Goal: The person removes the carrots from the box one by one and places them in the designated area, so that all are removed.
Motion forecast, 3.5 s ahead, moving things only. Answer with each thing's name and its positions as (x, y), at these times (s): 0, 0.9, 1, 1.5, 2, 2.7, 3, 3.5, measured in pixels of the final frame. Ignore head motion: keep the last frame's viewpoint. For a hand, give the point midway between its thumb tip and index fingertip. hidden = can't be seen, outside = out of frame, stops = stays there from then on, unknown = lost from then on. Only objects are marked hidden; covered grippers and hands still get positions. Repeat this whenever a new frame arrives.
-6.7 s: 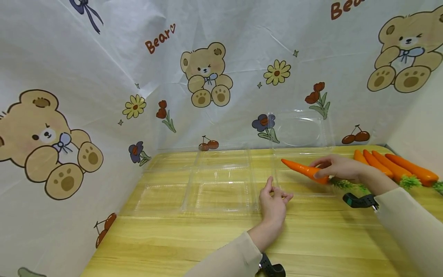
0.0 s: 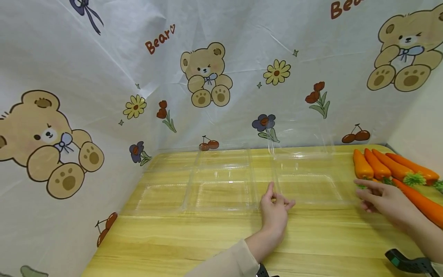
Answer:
clear plastic clamshell box: (308, 172) (307, 180) (306, 180) (303, 181) (300, 180) (294, 179) (290, 180) (288, 180)
left hand: (281, 189) (282, 198) (282, 197) (280, 200) (277, 201) (269, 198) (264, 199) (258, 198)
right hand: (359, 185) (362, 193) (360, 192) (356, 191) (355, 190) (347, 190) (340, 191) (340, 192)

